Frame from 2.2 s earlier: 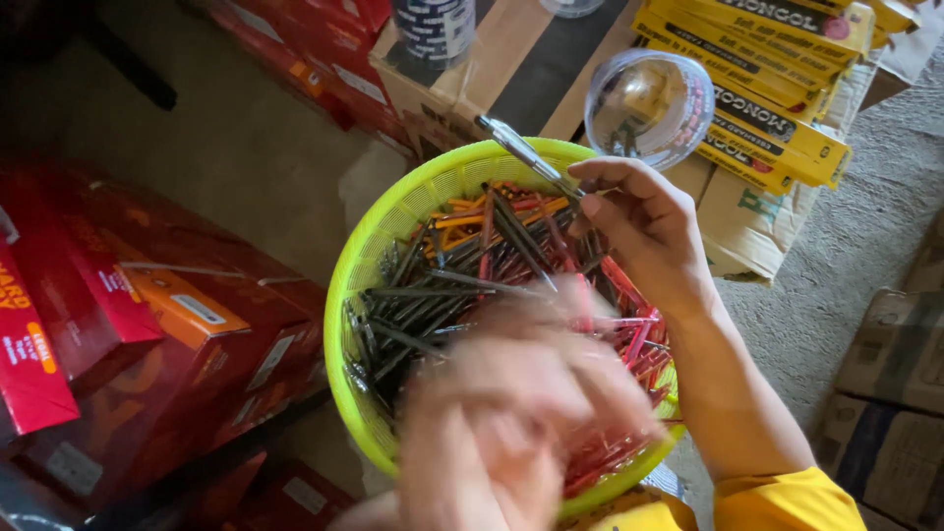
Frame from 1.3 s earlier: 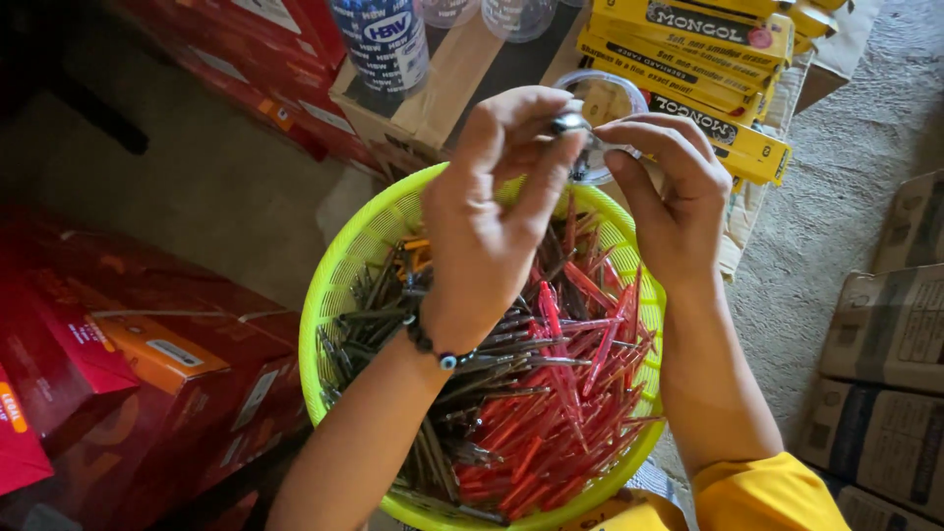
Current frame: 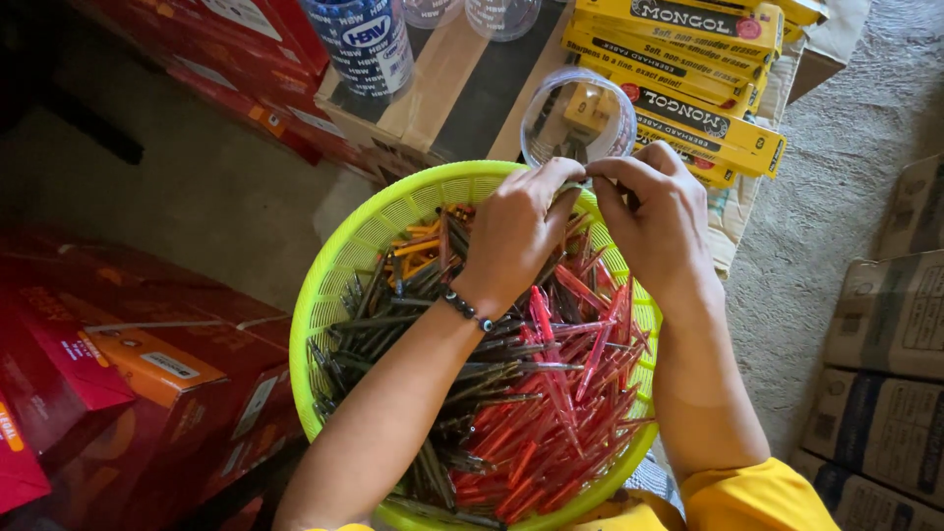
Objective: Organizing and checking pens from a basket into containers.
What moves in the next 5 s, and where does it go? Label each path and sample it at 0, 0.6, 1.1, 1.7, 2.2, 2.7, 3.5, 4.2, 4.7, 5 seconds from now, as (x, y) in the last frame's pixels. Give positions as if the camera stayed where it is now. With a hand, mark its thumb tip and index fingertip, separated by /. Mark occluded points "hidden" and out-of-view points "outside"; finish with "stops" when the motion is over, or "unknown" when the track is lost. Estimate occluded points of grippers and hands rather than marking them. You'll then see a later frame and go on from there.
clear plastic jar: (578, 122) (578, 122) (578, 122) (578, 122) (578, 122) (578, 122) (603, 125) (607, 120) (592, 120) (579, 114)
black pen: hidden hidden (504, 248) (466, 197) (537, 186) (574, 156) (583, 178) (576, 171) hidden hidden
left hand: (574, 195)/(579, 172) (500, 222)/(498, 207) (506, 260)/(508, 245) (470, 206)/(476, 208) (473, 187)/(479, 212) (520, 160)/(521, 135) (556, 168)/(556, 106) (546, 178)/(569, 137) (548, 179)/(552, 150) (546, 174)/(546, 151)
right hand: (598, 182)/(595, 168) (526, 232)/(520, 210) (514, 242)/(521, 229) (541, 221)/(534, 209) (580, 222)/(592, 199) (612, 173)/(633, 161) (578, 181)/(579, 163) (588, 174)/(583, 154) (629, 139)/(663, 91) (623, 136)/(638, 91)

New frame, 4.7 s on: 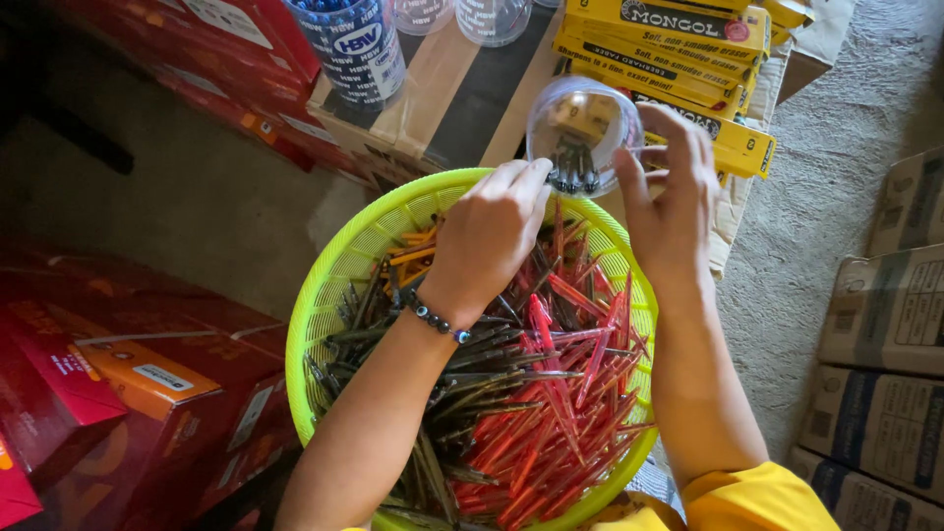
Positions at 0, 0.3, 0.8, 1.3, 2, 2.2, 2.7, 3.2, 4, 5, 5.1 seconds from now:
black pen: hidden hidden hidden hidden (459, 263) (458, 263) (470, 242) (472, 255) (577, 181) (564, 183) (564, 184)
left hand: (542, 191)/(545, 163) (540, 187)/(540, 163) (539, 196)/(536, 153) (460, 257)/(453, 224) (425, 257)/(420, 242) (423, 257)/(416, 241) (413, 237)/(415, 222) (446, 242)/(448, 229) (566, 203)/(564, 164) (555, 204)/(564, 166) (553, 204)/(561, 167)
right hand: (622, 151)/(653, 105) (615, 148)/(629, 103) (599, 150)/(641, 94) (511, 239)/(506, 218) (468, 303)/(466, 266) (476, 294)/(466, 261) (502, 253)/(487, 238) (496, 262)/(478, 235) (590, 193)/(602, 166) (578, 190)/(575, 165) (577, 191)/(574, 167)

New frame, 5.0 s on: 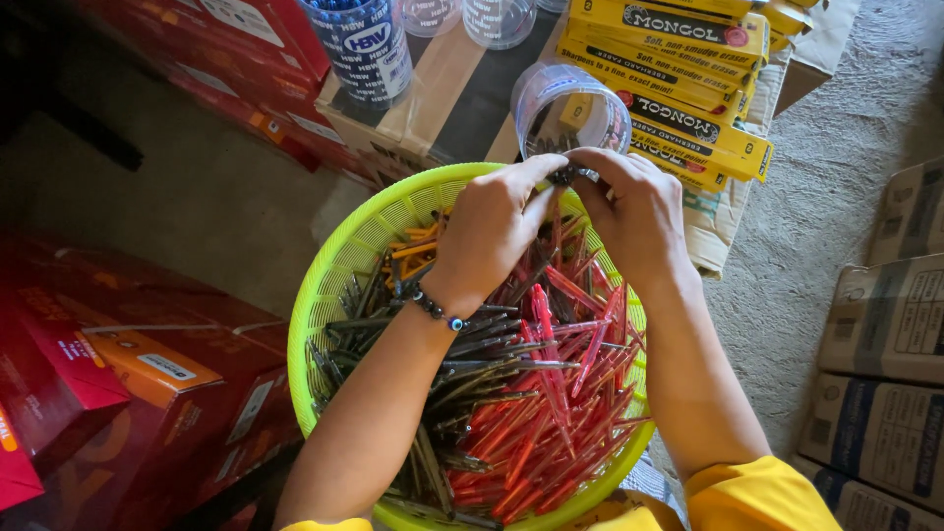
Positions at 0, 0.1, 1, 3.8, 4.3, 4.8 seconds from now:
black pen: hidden hidden hidden (424, 292) (429, 293) (429, 252)
left hand: (554, 192)/(563, 155) (552, 193)/(561, 157) (510, 216)/(511, 182) unknown
right hand: (576, 180)/(574, 155) (576, 181)/(573, 158) (533, 220)/(532, 202) (453, 298)/(454, 284) (455, 302)/(456, 286) (463, 267)/(454, 246)

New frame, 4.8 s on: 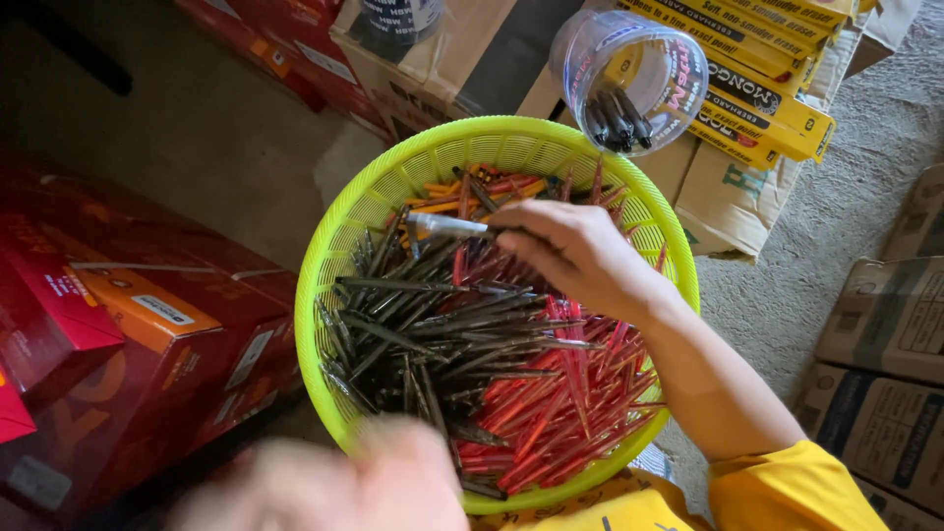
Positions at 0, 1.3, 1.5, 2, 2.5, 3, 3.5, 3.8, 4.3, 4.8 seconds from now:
black pen: (465, 229) (629, 132) (616, 131) (616, 124) hidden hidden hidden hidden hidden hidden
black pen: hidden hidden hidden hidden hidden hidden hidden hidden (420, 213) (531, 204)
left hand: (378, 426)/(337, 375) (607, 139)/(627, 108) (595, 134)/(616, 105) (583, 155)/(602, 121) (580, 159)/(603, 121) (559, 190)/(564, 149) (417, 297)/(419, 287) (417, 288)/(420, 288) (395, 197)/(389, 185) (510, 203)/(503, 190)
right hand: (502, 248)/(492, 224) (644, 132)/(642, 112) (630, 134)/(629, 109) (622, 144)/(618, 122) (619, 149)/(613, 124) (582, 186)/(580, 167) (494, 307)/(491, 290) (493, 302)/(487, 284) (496, 289)/(489, 240) (570, 268)/(583, 249)

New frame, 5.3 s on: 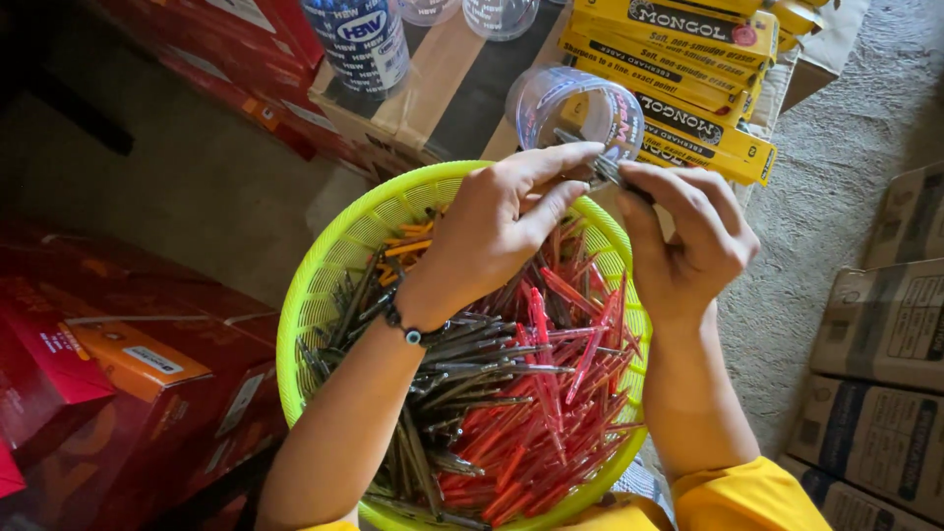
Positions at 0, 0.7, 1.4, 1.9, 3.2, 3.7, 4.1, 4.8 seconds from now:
black pen: (605, 165) (581, 172) (570, 170) hidden hidden hidden hidden hidden
left hand: (580, 189)/(595, 145) (548, 197)/(564, 158) (557, 203)/(566, 149) (507, 226)/(518, 188) unknown
right hand: (626, 190)/(643, 173) (578, 180)/(582, 161) (583, 180)/(582, 161) (556, 201)/(557, 191) (478, 322)/(489, 304) (480, 321)/(491, 303) (481, 321)/(487, 303) (531, 236)/(527, 227)

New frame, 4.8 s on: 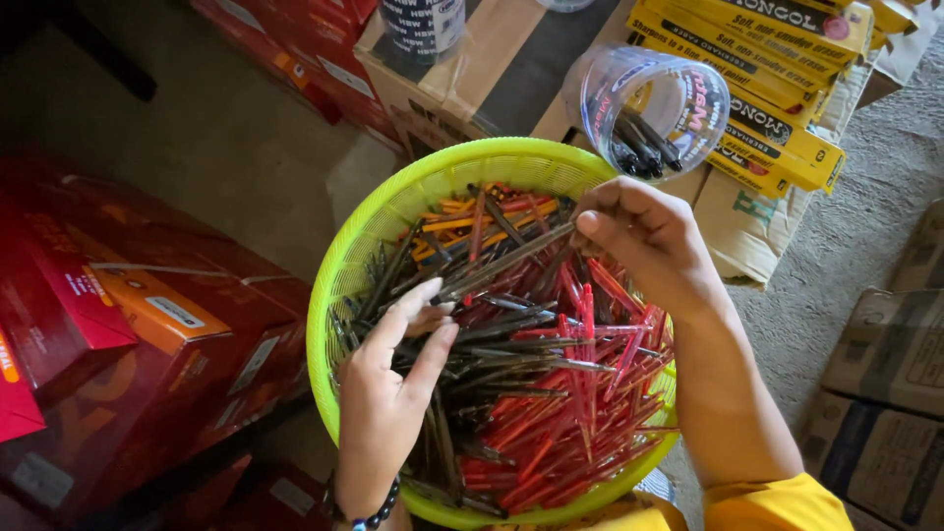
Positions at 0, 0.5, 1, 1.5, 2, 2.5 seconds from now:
black pen: (509, 260) (490, 282) (687, 155) (671, 141) (651, 148) (654, 148)
left hand: (447, 325)/(432, 283) (438, 333)/(426, 302) (677, 190)/(688, 161) (680, 158)/(683, 126) (657, 155)/(666, 122) (634, 161)/(660, 127)
right hand: (588, 223)/(583, 213) (573, 242)/(575, 209) (740, 148)/(758, 124) (695, 157)/(705, 139) (675, 158)/(684, 143) (667, 161)/(671, 143)

